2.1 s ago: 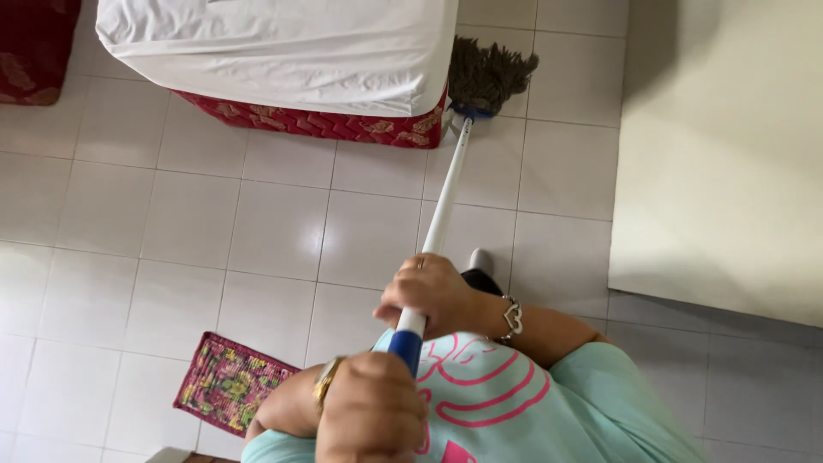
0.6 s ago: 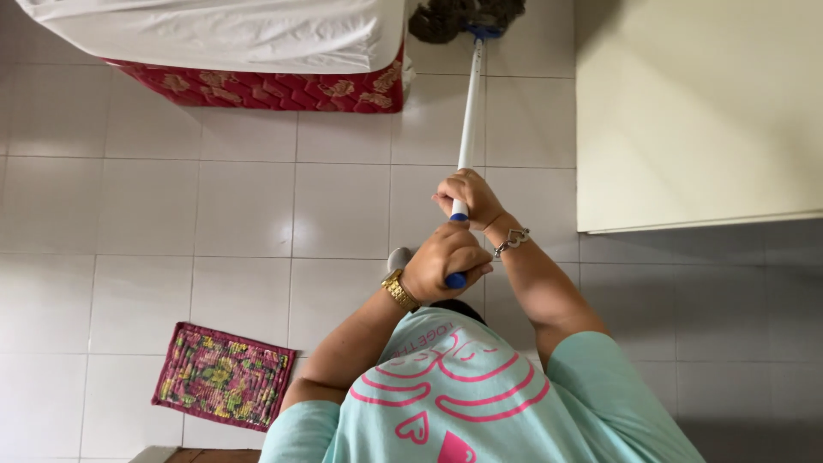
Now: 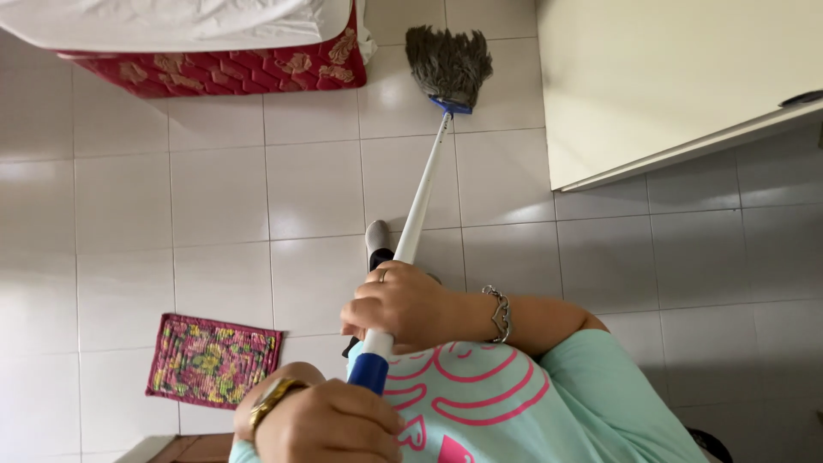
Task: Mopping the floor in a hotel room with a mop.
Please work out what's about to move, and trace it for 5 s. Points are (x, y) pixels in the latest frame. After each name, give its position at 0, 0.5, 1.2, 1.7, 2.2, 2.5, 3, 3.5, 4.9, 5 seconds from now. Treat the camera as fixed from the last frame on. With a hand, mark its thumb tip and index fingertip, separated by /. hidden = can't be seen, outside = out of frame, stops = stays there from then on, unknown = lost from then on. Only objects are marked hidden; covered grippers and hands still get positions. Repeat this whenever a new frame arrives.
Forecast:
string mop with white and blue handle: (422, 195) (472, 97) (453, 56) (375, 161) (330, 212) (284, 202) (165, 204) (215, 182) (289, 213) (316, 198)
left hand: outside/(379, 455) (452, 245)/(438, 235) (424, 223)/(424, 208) (328, 355)/(328, 347) (282, 402)/(270, 390) (234, 384)/(236, 358) (168, 263)/(159, 254) (110, 332)/(108, 308) (254, 454)/(270, 427) (284, 440)/(297, 412)
right hand: (349, 332)/(356, 318) (397, 165)/(408, 163) (397, 148)/(411, 147) (333, 226)/(349, 226) (306, 263)/(317, 271) (280, 257)/(289, 262) (162, 241)/(171, 240) (276, 245)/(280, 247) (286, 303)/(293, 307) (311, 296)/(317, 300)

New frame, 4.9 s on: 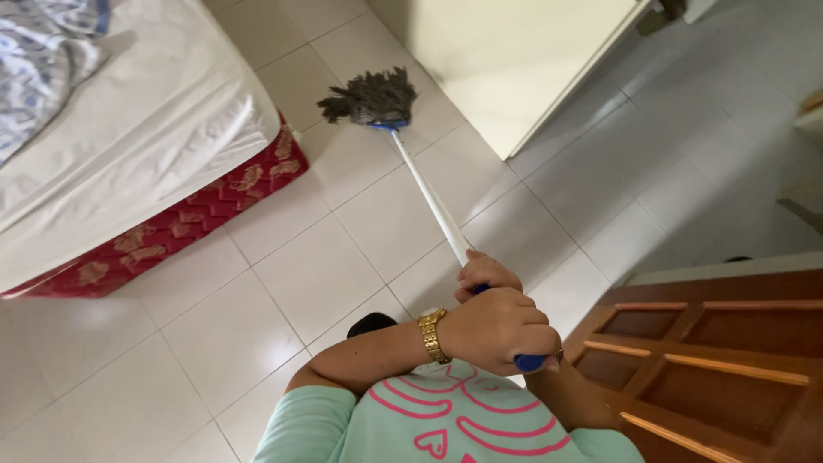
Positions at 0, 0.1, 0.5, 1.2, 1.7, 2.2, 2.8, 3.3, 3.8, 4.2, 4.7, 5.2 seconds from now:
string mop with white and blue handle: (431, 199) (435, 184) (435, 98) (458, 42) (451, 108) (391, 207) (72, 381) (90, 362) (154, 326) outside (198, 171) (307, 115)
left hand: (554, 370)/(545, 349) (559, 353)/(547, 332) (513, 233)/(517, 219) (543, 176)/(542, 163) (535, 267)/(539, 254) (454, 386)/(456, 371) outside outside outside outside (181, 309)/(166, 294) (273, 251)/(279, 237)
right hand: (453, 286)/(465, 281) (461, 275)/(473, 271) (461, 194)/(468, 182) (488, 139)/(497, 135) (483, 217)/(489, 208) (409, 324)/(416, 302) outside/(96, 453) (94, 434)/(113, 437) (138, 418)/(157, 417) outside (167, 233)/(188, 240) (278, 207)/(281, 208)

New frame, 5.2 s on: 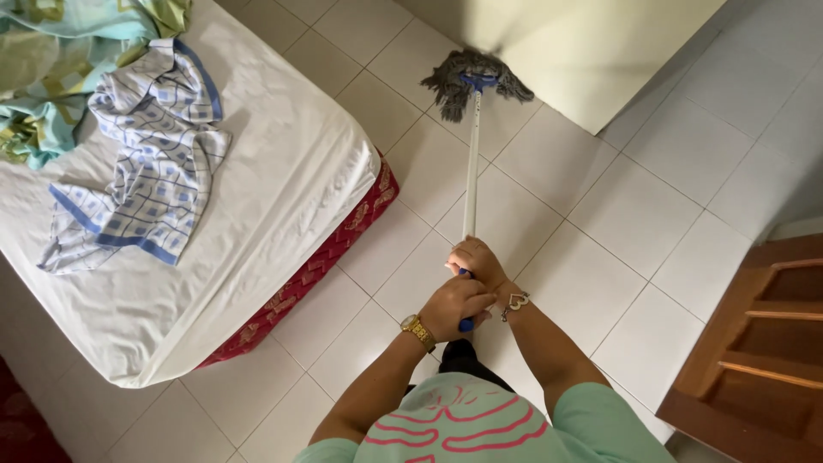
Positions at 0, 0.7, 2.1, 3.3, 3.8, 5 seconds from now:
string mop with white and blue handle: (473, 170) (315, 353) (367, 275) outside (246, 411) (392, 340)
left hand: (486, 316)/(492, 303) outside (418, 392)/(407, 399) outside outside outside
right hand: (449, 262)/(454, 263) (315, 388)/(322, 388) (359, 363)/(360, 352) outside (225, 441)/(253, 428) (379, 408)/(382, 385)

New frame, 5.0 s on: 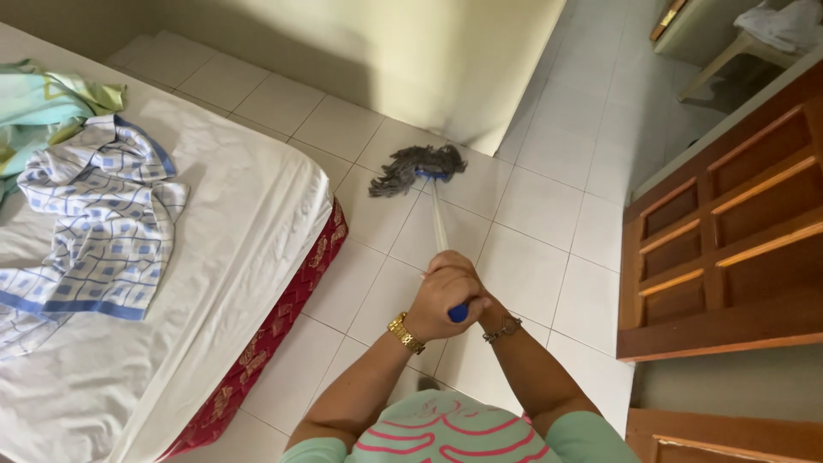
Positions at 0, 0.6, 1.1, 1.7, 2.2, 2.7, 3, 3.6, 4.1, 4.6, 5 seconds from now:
string mop with white and blue handle: (438, 219) (432, 299) outside outside outside outside outside (408, 448) (491, 338) (526, 336) (552, 197)
left hand: (488, 307)/(474, 302) (490, 421)/(484, 410) outside outside outside outside outside outside outside outside (560, 322)/(562, 306)
right hand: (439, 289)/(432, 279) (451, 418)/(436, 379) outside outside outside outside outside outside (432, 419)/(433, 404) (459, 441)/(463, 433) (511, 262)/(518, 254)

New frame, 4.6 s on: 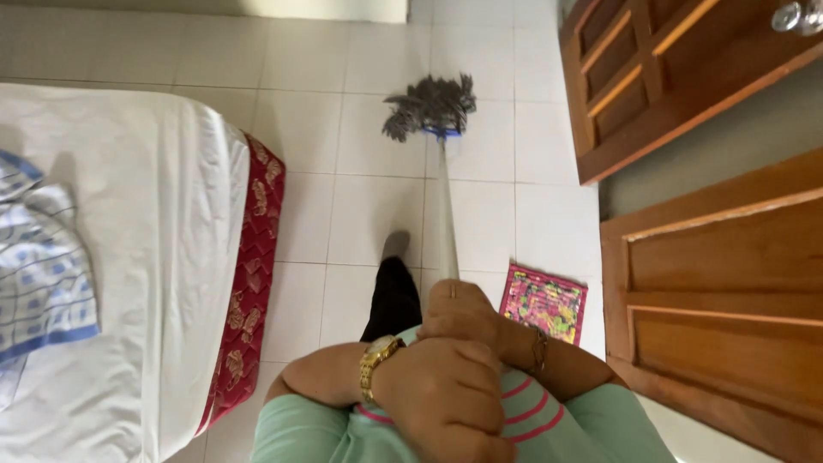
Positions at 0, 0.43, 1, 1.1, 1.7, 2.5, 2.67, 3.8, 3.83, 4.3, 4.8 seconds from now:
string mop with white and blue handle: (446, 216) (447, 47) (460, 21) (470, 27) (580, 106) (614, 123) (611, 139) (609, 5) (604, 1) (605, 12) (741, 146)
left hand: (495, 450)/(510, 445) (490, 185)/(487, 168) (511, 153)/(520, 138) (522, 159)/(527, 149) (658, 275)/(683, 252) (668, 286)/(705, 282) (650, 278)/(690, 281) (652, 138)/(668, 121) (648, 132)/(661, 115) (667, 134)/(680, 119) outside
right hand: (419, 337)/(419, 329) (429, 141)/(433, 129) (449, 136)/(450, 121) (460, 133)/(463, 119) (627, 215)/(596, 195) (632, 216)/(620, 196) (641, 227)/(627, 212) (634, 97)/(622, 87) (625, 93)/(617, 84) (608, 111)/(614, 108) (760, 251)/(746, 244)

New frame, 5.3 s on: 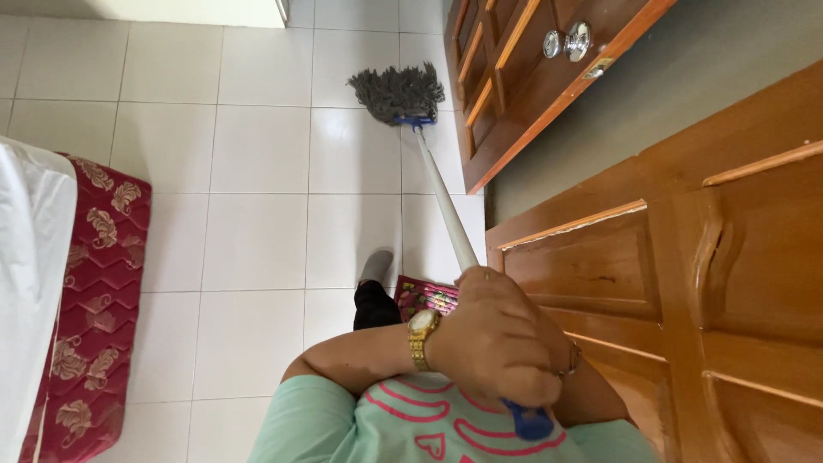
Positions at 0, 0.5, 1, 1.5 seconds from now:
string mop with white and blue handle: (444, 202) (401, 84) (382, 114) (390, 247)
left hand: (552, 404)/(555, 387) (450, 220)/(452, 206) (411, 262)/(417, 255) (421, 405)/(430, 390)
right hand: (468, 287)/(458, 293) (412, 176)/(417, 179) (385, 219)/(393, 216) (390, 341)/(394, 334)

